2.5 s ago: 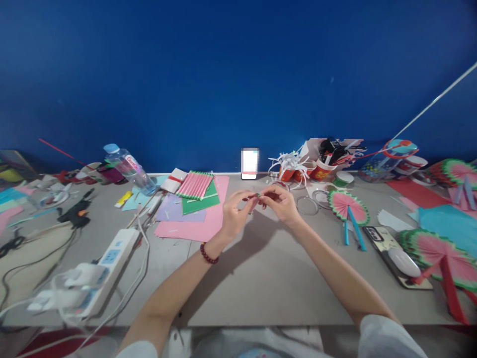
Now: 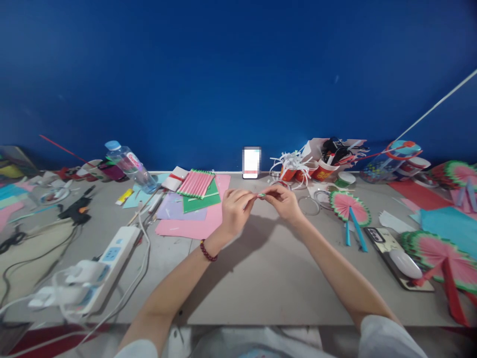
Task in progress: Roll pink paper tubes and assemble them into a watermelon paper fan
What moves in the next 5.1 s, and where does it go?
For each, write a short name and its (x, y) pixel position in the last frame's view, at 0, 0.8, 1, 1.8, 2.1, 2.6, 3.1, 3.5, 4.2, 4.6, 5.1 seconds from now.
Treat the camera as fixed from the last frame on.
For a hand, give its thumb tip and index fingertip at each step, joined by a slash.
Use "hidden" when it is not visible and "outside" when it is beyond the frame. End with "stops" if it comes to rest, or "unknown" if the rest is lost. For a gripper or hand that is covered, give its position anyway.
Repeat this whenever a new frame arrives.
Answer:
right hand: (264, 196)/(263, 194) (265, 197)/(257, 196) (264, 197)/(258, 195) (263, 199)/(259, 199) (262, 201)/(259, 201) (263, 199)/(261, 201) (260, 202)/(256, 201) (261, 202)/(257, 202) (259, 203)/(257, 204) (260, 203)/(260, 205) (254, 201)/(253, 202)

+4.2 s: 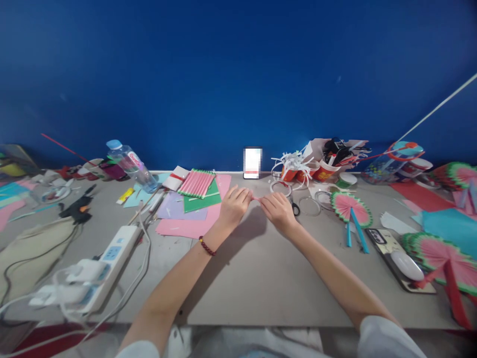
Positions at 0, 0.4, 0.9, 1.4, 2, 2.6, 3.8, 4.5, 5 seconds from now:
pink pleated paper with green edges: (256, 198) (255, 200) (257, 205) (247, 206) (244, 205) (244, 205) (248, 203) (257, 201) (260, 201)
left hand: (251, 199)/(255, 196) (249, 199)/(251, 202) (251, 191)/(254, 196) (245, 188)/(243, 192) (244, 188)/(240, 190) (239, 185)/(239, 188) (244, 186)/(243, 181) (260, 200)/(256, 201) (261, 201)/(259, 202)
right hand: (261, 203)/(259, 204) (261, 203)/(261, 205) (255, 201)/(254, 202) (248, 217)/(246, 220) (246, 219)/(244, 220) (246, 221)/(243, 221) (250, 217)/(247, 215) (255, 207)/(250, 204) (264, 204)/(262, 196)

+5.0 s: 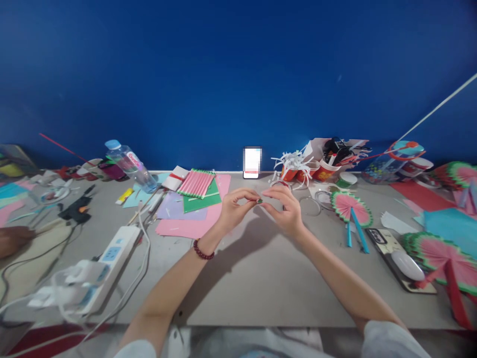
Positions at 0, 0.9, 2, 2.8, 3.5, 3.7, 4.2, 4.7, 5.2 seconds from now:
left hand: (261, 201)/(258, 202) (260, 201)/(261, 196) (259, 203)/(263, 196) (261, 203)/(264, 198) (261, 203)/(263, 193) (261, 203)/(257, 196) (258, 201)/(258, 195) (257, 200)/(259, 195) (257, 204)/(260, 200)

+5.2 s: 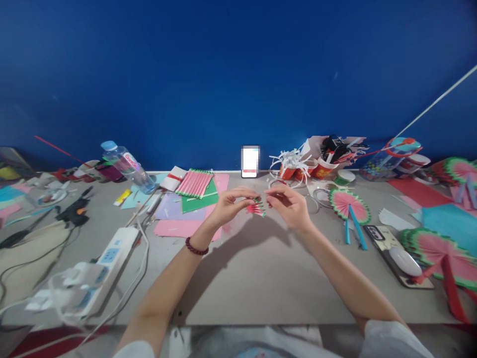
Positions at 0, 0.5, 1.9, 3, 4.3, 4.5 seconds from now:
right hand: (269, 198)/(265, 194) (265, 205)/(259, 202) (265, 206)/(259, 203) (267, 203)/(261, 204) stops

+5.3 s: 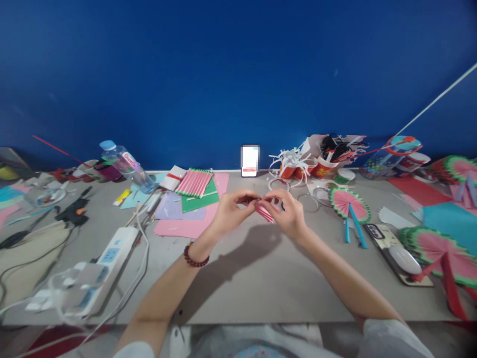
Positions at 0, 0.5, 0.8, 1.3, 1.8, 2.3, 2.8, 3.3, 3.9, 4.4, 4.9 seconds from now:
pink pleated paper with green edges: (263, 209) (264, 209) (264, 208) (264, 203) (262, 206) (261, 208) (256, 202) (255, 197) (258, 197) (257, 204) (259, 206)
left hand: (258, 203)/(260, 200) (251, 196)/(252, 193) (252, 196)/(252, 193) (258, 201)/(258, 188) (255, 199)/(259, 200) (248, 191)/(250, 193) (254, 201)/(254, 196) (244, 190)/(245, 193) (248, 194)/(250, 197) (256, 199)/(260, 201) (257, 202)/(261, 200)
right hand: (262, 202)/(264, 200) (261, 201)/(260, 201) (263, 198)/(260, 201) (267, 200)/(263, 203) (265, 200)/(261, 204) (260, 202)/(260, 202) (263, 199)/(261, 204) (269, 193)/(268, 194) (268, 197)/(266, 188) (265, 202)/(260, 200) (269, 201)/(261, 197)

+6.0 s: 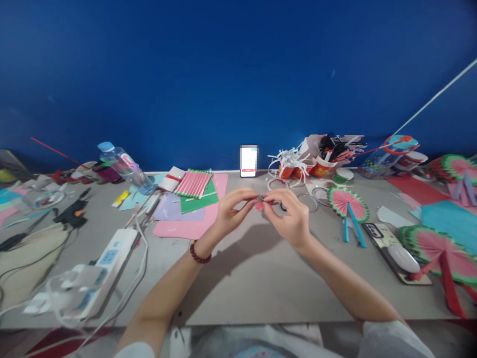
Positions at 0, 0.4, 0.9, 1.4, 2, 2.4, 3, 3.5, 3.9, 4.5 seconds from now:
pink pleated paper with green edges: (259, 204) (260, 201) (257, 207) (256, 212) (257, 210) (258, 210) (258, 211) (254, 214) (255, 215) (256, 208)

